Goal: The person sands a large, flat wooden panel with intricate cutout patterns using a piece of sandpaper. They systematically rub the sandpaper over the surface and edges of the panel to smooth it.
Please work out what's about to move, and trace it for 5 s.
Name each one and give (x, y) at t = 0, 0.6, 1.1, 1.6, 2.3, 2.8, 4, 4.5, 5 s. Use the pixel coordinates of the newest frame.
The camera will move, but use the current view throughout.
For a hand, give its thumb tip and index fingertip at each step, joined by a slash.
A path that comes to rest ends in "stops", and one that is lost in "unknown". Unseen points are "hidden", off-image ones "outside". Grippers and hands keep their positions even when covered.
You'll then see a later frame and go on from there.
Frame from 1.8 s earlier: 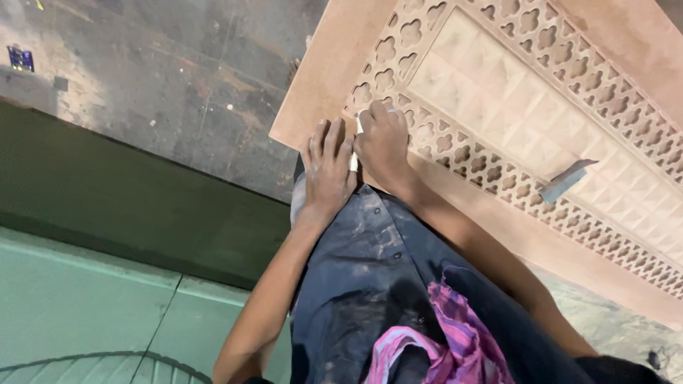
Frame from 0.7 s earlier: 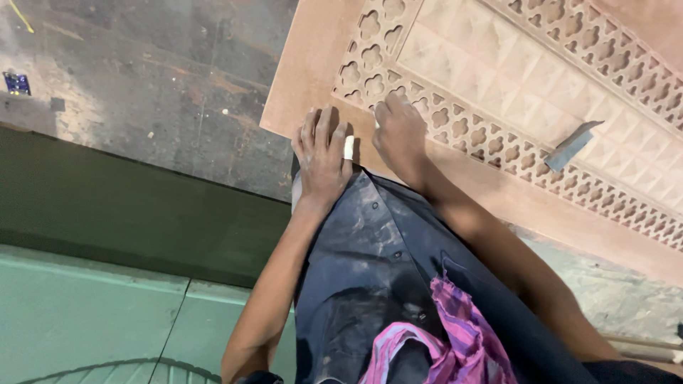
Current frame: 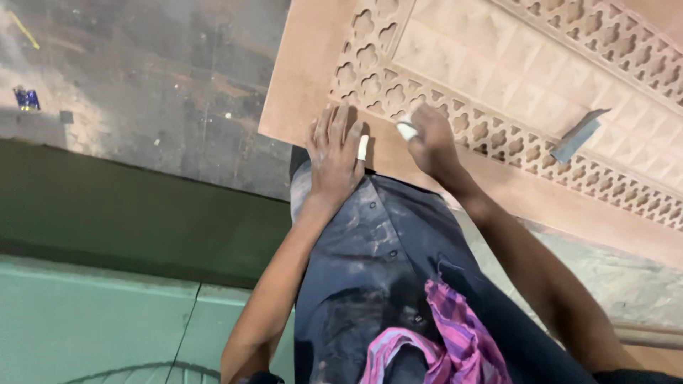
small folded gray sandpaper piece: hidden (402, 118) (406, 120) (410, 122) (430, 135) (427, 118) (447, 146) (453, 153) (453, 140)
left hand: (359, 145)/(358, 120) (363, 141)/(362, 118) (366, 145)/(369, 119) (370, 141)/(373, 115) (366, 145)/(372, 118) (370, 146)/(377, 119) (432, 145)/(437, 144) (438, 166)/(452, 153) (428, 154)/(440, 150)
right hand: (412, 134)/(413, 127) (414, 133)/(409, 125) (414, 137)/(406, 123) (419, 142)/(409, 131) (433, 144)/(437, 116) (434, 136)/(437, 104) (462, 158)/(469, 138) (454, 164)/(468, 146) (455, 162)/(453, 137)

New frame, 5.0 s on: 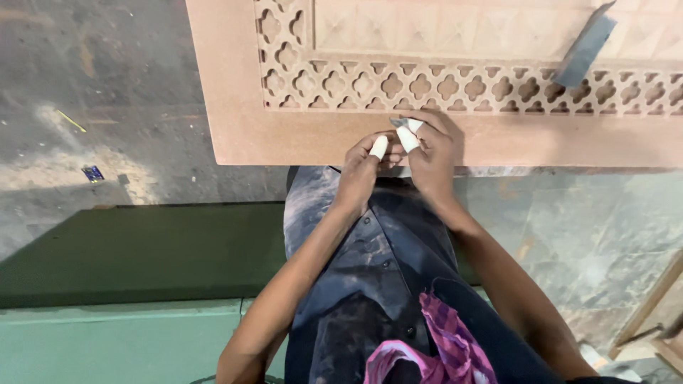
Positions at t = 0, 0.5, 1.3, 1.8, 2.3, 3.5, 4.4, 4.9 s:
small folded gray sandpaper piece: (399, 123) (388, 119) (369, 124) hidden hidden hidden hidden hidden
left hand: (383, 143)/(397, 135) (372, 135)/(387, 127) (366, 133)/(379, 116) (370, 108)/(384, 99) (372, 102)/(372, 95) (371, 81)/(346, 80) (357, 95)/(351, 95) (360, 95)/(346, 89)
right hand: (410, 145)/(397, 120) (396, 141)/(388, 119) (396, 133)/(397, 122) (448, 139)/(452, 130) (462, 132)/(469, 124) (439, 131)/(452, 122) (428, 143)/(439, 129) (430, 142)/(442, 128)

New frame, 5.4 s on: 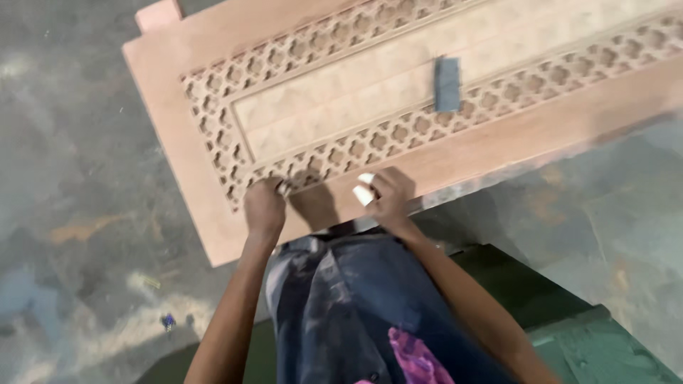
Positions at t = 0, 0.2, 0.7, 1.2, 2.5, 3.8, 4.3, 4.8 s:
left hand: (275, 191)/(284, 182) (292, 184)/(299, 173) (311, 182)/(314, 176) (309, 183)/(309, 183) (296, 188)/(299, 185) (284, 199)/(280, 208) (272, 193)/(272, 194) (277, 195)/(281, 199)

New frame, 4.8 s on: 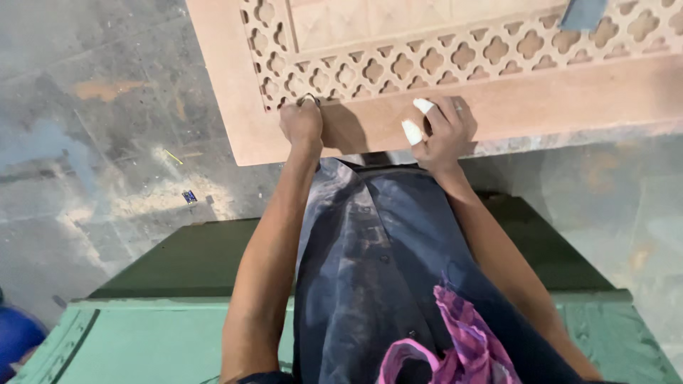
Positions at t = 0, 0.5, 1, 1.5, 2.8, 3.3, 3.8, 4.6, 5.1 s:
small folded gray sandpaper piece: (308, 99) hidden hidden hidden (278, 131) hidden hidden (347, 108) (447, 74)
left hand: (307, 101)/(310, 108) (296, 100)/(295, 100) (309, 106)/(305, 111) (317, 104)/(316, 101) (278, 138)/(274, 138) (330, 123)/(328, 95) (329, 121)/(323, 97) (326, 108)/(313, 76) (315, 108)/(285, 75)
right hand: (404, 118)/(420, 100) (405, 119)/(419, 102) (374, 117)/(375, 104) (352, 127)/(353, 114) (331, 135)/(323, 120) (331, 103)/(329, 75) (372, 82)/(358, 53) (370, 127)/(345, 103) (458, 81)/(470, 63)

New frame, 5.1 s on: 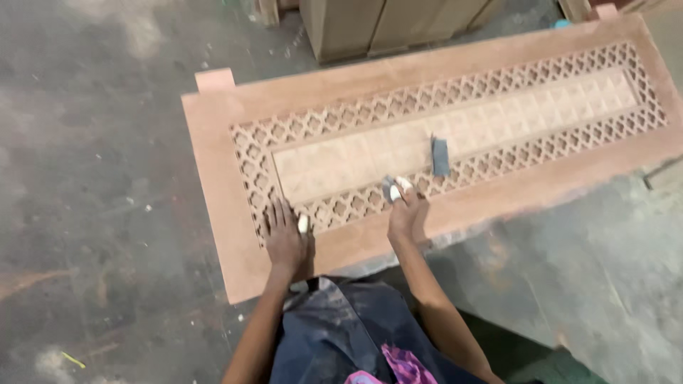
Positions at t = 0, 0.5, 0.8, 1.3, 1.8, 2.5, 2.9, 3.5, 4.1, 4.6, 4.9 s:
small folded gray sandpaper piece: (388, 189) (341, 177) (327, 177) hidden hidden hidden hidden hidden hidden hidden hidden
larger blue-gray sandpaper sheet: (440, 156) (440, 156) (440, 156) (435, 151) (445, 149) (365, 189) (239, 244) outside outside outside outside
left hand: (306, 220)/(283, 200) (322, 192)/(315, 172) (328, 184)/(324, 173) (177, 237)/(170, 234) (132, 331)/(119, 327) (194, 363)/(176, 352) (231, 274)/(214, 251) outside outside outside outside
right hand: (397, 192)/(400, 181) (347, 176)/(343, 165) (328, 176)/(318, 163) (415, 156)/(443, 143) (438, 153)/(443, 151) (373, 183)/(374, 169) (266, 229)/(257, 212) outside outside outside outside

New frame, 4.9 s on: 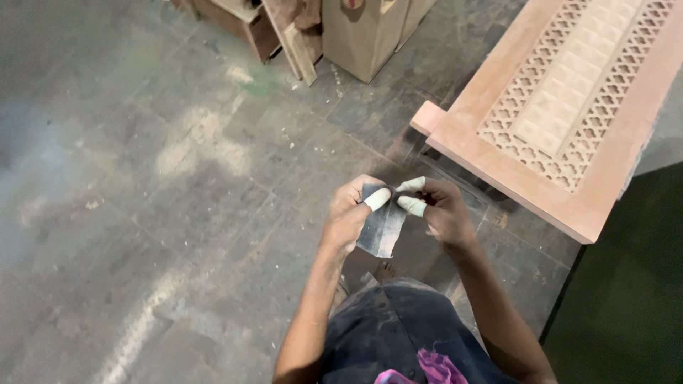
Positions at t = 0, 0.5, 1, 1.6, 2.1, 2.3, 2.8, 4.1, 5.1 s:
larger blue-gray sandpaper sheet: (380, 222) (360, 217) (361, 214) (365, 206) (373, 208) (358, 187) (364, 188) (391, 201) (396, 202)
worn pale gray sandpaper strip: hidden hidden (397, 218) (398, 226) (398, 223) (415, 265) hidden hidden hidden
left hand: (385, 193)/(387, 191) (369, 194)/(373, 190) (371, 187)/(373, 184) (375, 179)/(372, 176) (378, 181)/(376, 178) (356, 161)/(357, 160) (342, 171)/(340, 172) (389, 195)/(394, 182) (388, 194)/(405, 177)
right hand: (402, 201)/(398, 192) (383, 206)/(381, 197) (384, 214)/(380, 207) (393, 228)/(379, 218) (380, 230)/(378, 230) (386, 259)/(380, 247) (449, 261)/(450, 253) (415, 219)/(427, 187) (410, 211)/(423, 188)

